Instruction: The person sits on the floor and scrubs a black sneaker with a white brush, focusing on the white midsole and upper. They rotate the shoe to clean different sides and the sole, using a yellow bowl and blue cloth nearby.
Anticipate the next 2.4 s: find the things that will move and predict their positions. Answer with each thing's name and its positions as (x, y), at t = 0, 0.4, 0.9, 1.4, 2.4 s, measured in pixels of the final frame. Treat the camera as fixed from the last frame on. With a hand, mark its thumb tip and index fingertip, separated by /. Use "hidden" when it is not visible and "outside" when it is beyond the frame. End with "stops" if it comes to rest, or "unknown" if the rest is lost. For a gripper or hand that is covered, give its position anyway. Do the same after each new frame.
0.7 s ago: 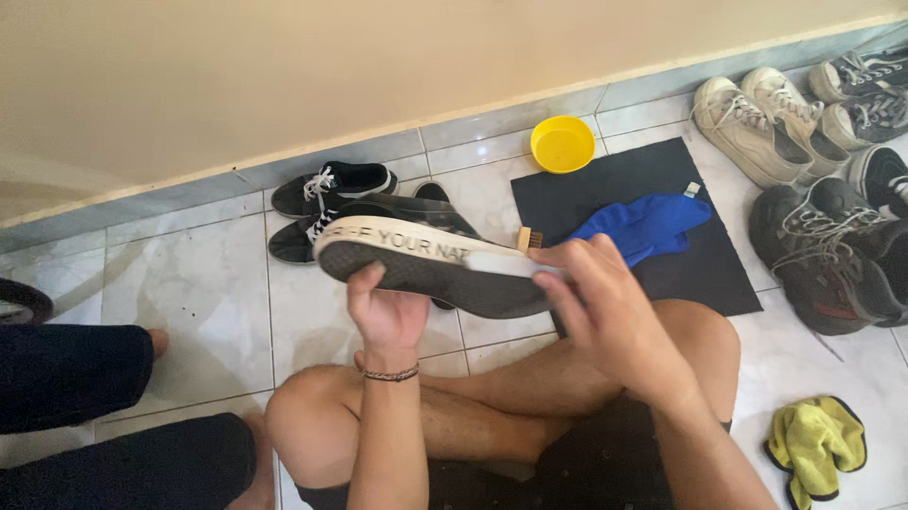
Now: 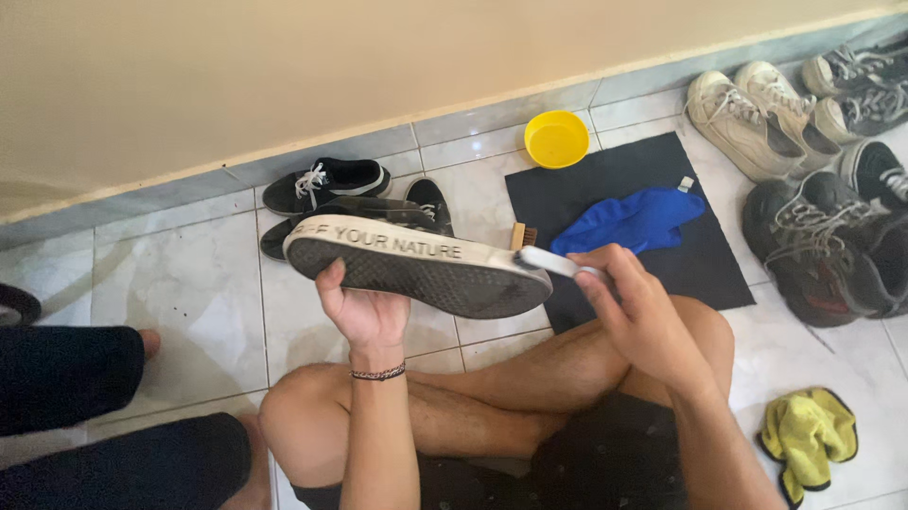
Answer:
white scrubbing brush: (562, 265) (534, 265) (534, 261) (537, 259) (557, 260)
right hand: (580, 283)/(574, 274) (554, 280)/(545, 266) (556, 279)/(547, 264) (559, 280)/(550, 268) (574, 277)/(568, 265)

